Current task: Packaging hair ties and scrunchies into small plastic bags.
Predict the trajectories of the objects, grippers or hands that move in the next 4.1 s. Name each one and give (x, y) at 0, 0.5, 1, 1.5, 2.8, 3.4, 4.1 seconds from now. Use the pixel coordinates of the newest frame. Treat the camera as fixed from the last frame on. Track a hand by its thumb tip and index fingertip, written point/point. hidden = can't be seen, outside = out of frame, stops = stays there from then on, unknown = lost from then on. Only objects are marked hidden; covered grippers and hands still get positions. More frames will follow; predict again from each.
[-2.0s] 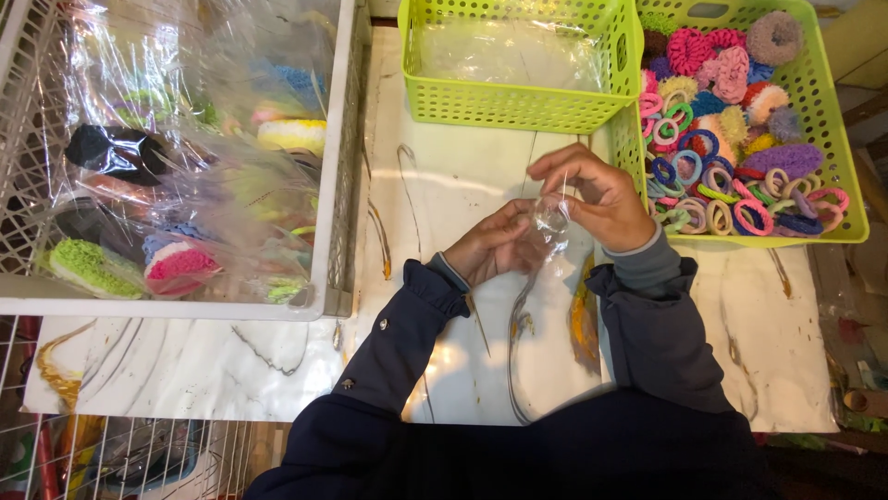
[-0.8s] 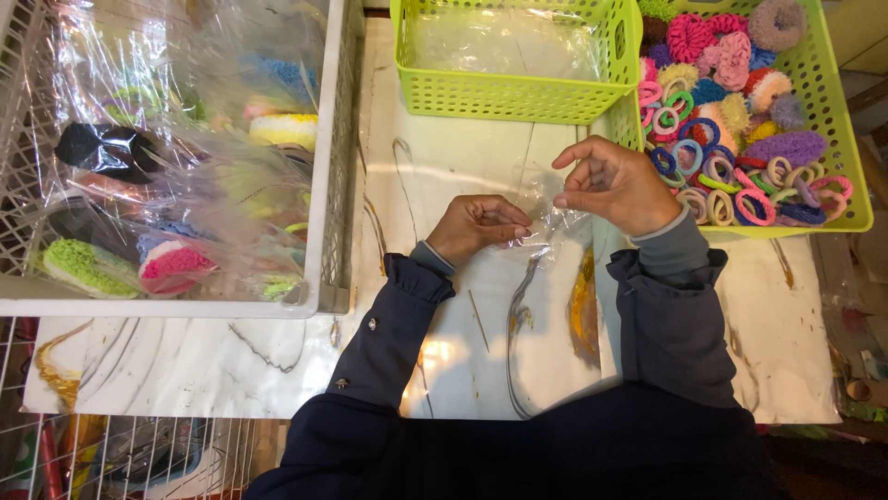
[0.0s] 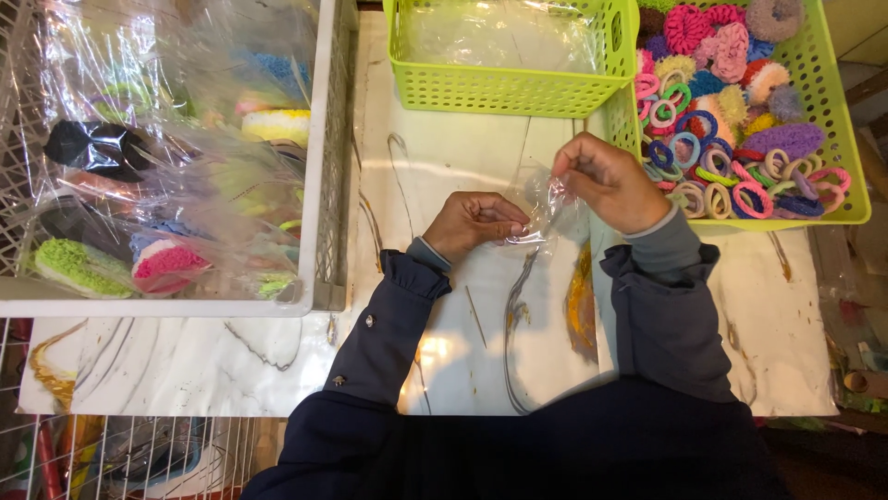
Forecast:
small clear plastic bag: (538, 219) (540, 219) (532, 242) (513, 252) (500, 258) (499, 266) (483, 262)
left hand: (518, 230)/(524, 221) (522, 235)/(528, 228) (513, 237)/(523, 228) (513, 226)/(524, 228) (504, 235)/(516, 235) (500, 235)/(517, 236) (495, 232)/(508, 234)
right hand: (562, 181)/(561, 172) (549, 181)/(558, 167) (574, 193)/(552, 195) (550, 211)/(531, 208) (550, 250)/(528, 240) (561, 245)/(552, 244) (590, 222)/(584, 219)

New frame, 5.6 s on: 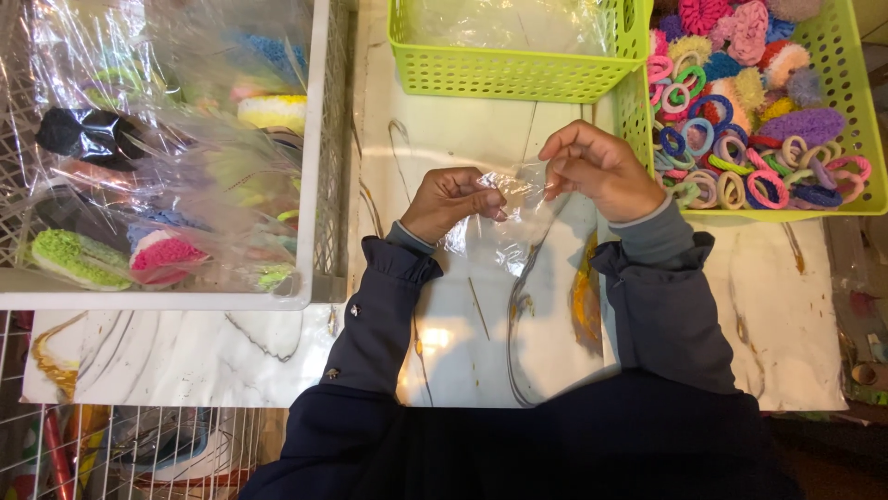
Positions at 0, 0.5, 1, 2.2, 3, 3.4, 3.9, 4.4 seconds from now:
left hand: (492, 196)/(495, 197) (496, 195)/(499, 194) (488, 186)/(489, 187) (490, 177)/(495, 157) (460, 150)/(452, 145) (453, 147)/(439, 135) stops
right hand: (556, 163)/(549, 154) (517, 198)/(535, 164) (527, 213)/(527, 171) (551, 149)/(555, 146) (530, 161)/(532, 148) (525, 163)/(512, 151) (523, 168)/(514, 161) (528, 169)/(525, 179)

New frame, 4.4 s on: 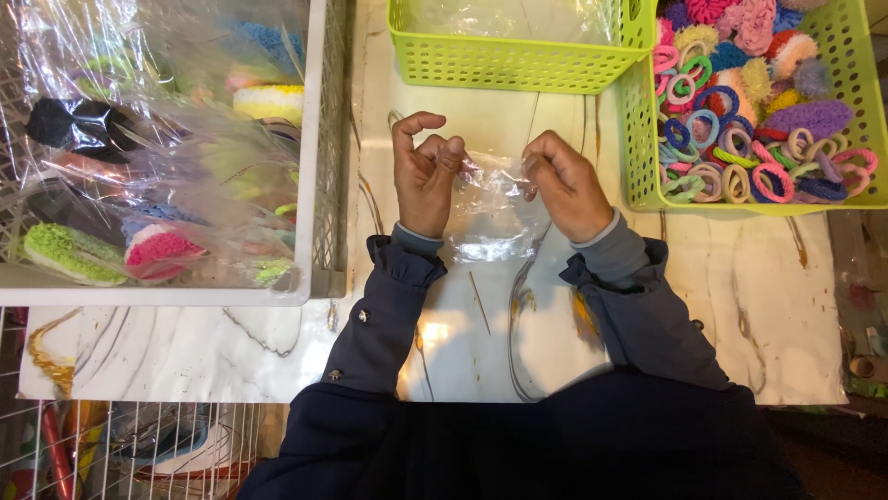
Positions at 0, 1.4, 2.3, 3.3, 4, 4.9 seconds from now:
small clear plastic bag: (491, 208) (518, 187) (523, 194) (516, 212) (512, 198) (357, 283)
dark blue hair tie: (677, 133) (677, 133) (682, 122) (535, 182) (512, 210) (335, 282)
left hand: (459, 142)/(439, 122) (499, 175)/(486, 152) (511, 192)/(499, 167) (511, 192)/(504, 167) (516, 190)/(501, 150) (285, 264)/(271, 248)
right hand: (532, 162)/(528, 172) (570, 145)/(562, 150) (666, 139)/(687, 126) (545, 172)/(546, 157) (530, 213)/(525, 199) (747, 91)/(733, 86)

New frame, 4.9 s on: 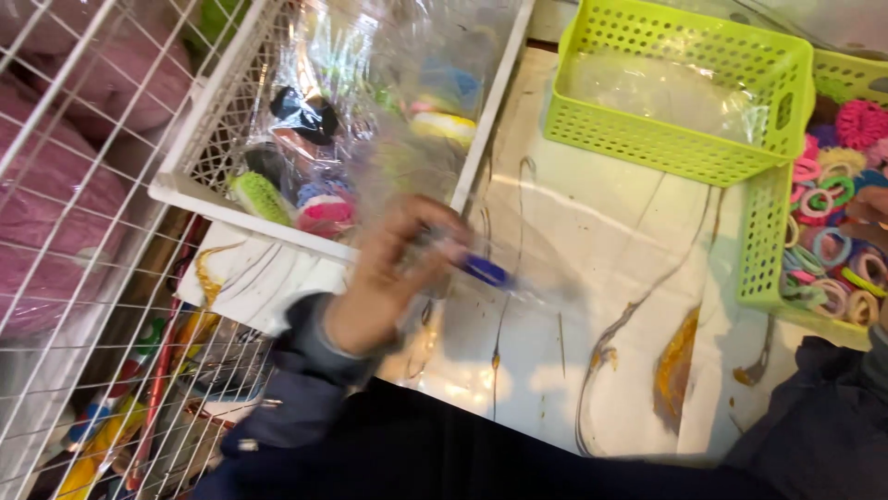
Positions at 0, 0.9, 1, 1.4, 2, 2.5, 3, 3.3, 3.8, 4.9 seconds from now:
small clear plastic bag: (499, 278) (302, 114) (303, 116) (312, 113) (312, 115) (305, 119) stops
dark blue hair tie: (484, 271) (299, 121) (301, 122) (309, 118) (307, 121) (302, 126) stops
small clear plastic bag: hidden hidden hidden hidden hidden hidden hidden (670, 92) (692, 96) (619, 257)
left hand: (454, 245)/(451, 230) (265, 101)/(258, 65) (266, 106)/(266, 73) (306, 146)/(289, 88) (285, 150)/(265, 89) (568, 296)/(580, 277) (616, 259)/(631, 245) (612, 261)/(627, 249) (606, 250)/(617, 238) (603, 244)/(609, 246)
right hand: (874, 226)/(859, 218) (775, 219)/(758, 210) (770, 220)/(754, 209) (764, 231)/(750, 220) (756, 244)/(740, 229) (743, 183)/(731, 176) (690, 132)/(710, 92) (705, 123)/(737, 81) (781, 84)/(789, 86) (700, 212)/(691, 199)

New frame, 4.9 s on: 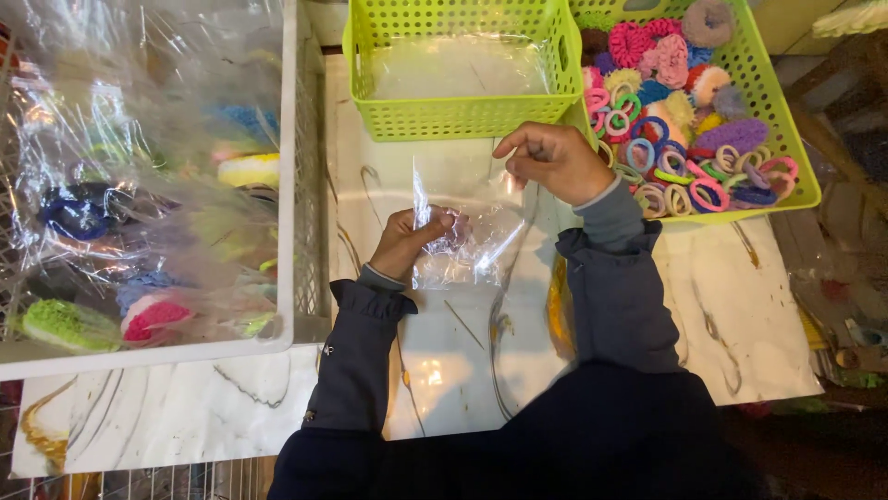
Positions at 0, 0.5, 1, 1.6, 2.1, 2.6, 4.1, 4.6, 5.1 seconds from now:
small clear plastic bag: (465, 229) (467, 221) (473, 242) (467, 238) (458, 226) (443, 227) (477, 229) (481, 223) (484, 234)
purple and white fluffy scrunchie: (730, 137) (730, 137) (720, 142) (736, 110) (735, 89) (486, 167) (537, 162) (557, 157) (551, 155)
left hand: (447, 222)/(455, 221) (446, 219)/(452, 217) (454, 227)/(453, 220) (455, 230)/(444, 222) (438, 218)/(438, 213) (400, 202)/(398, 203) (462, 230)/(461, 218) (455, 227)/(451, 205) (465, 230)/(471, 220)
right hand: (510, 165)/(499, 156) (764, 127)/(764, 111) (729, 154)/(753, 132) (748, 138)/(771, 119) (742, 128)/(766, 100) (499, 196)/(491, 159) (543, 172)/(545, 120) (562, 166)/(562, 121) (563, 171)/(553, 131)

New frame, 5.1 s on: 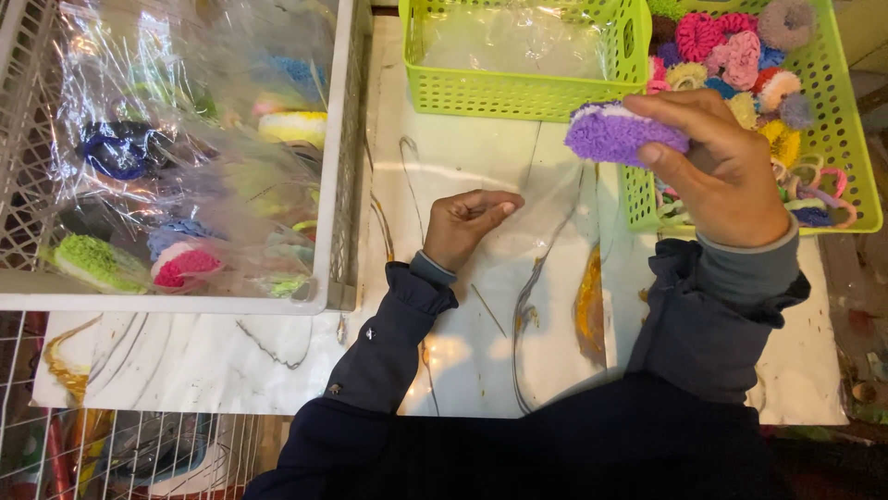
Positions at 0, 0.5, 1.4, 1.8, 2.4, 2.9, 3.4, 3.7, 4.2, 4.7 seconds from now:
small clear plastic bag: (527, 215) (539, 232) (528, 235) (530, 232) (525, 230) (524, 236) (524, 237) (522, 231) (522, 229) (528, 212)
purple and white fluffy scrunchie: (623, 136) (622, 185) (557, 191) (553, 181) (531, 205) (521, 229) (524, 239) (522, 231) (520, 238) (523, 220)
left hand: (508, 209)/(515, 199) (519, 222)/(524, 208) (522, 228)/(524, 192) (512, 220)/(522, 196) (503, 208)/(520, 190) (506, 212)/(522, 189) (509, 218)/(522, 191) (508, 215)/(516, 183) (515, 226)/(523, 192) (514, 240)/(518, 183)
right hand: (636, 155)/(634, 109) (617, 207)/(615, 163) (566, 209)/(568, 164) (560, 191)/(563, 152) (555, 209)/(553, 183) (548, 260)/(537, 225) (536, 268)/(518, 227) (550, 246)/(534, 197) (535, 261)/(524, 238) (556, 227)/(544, 220)

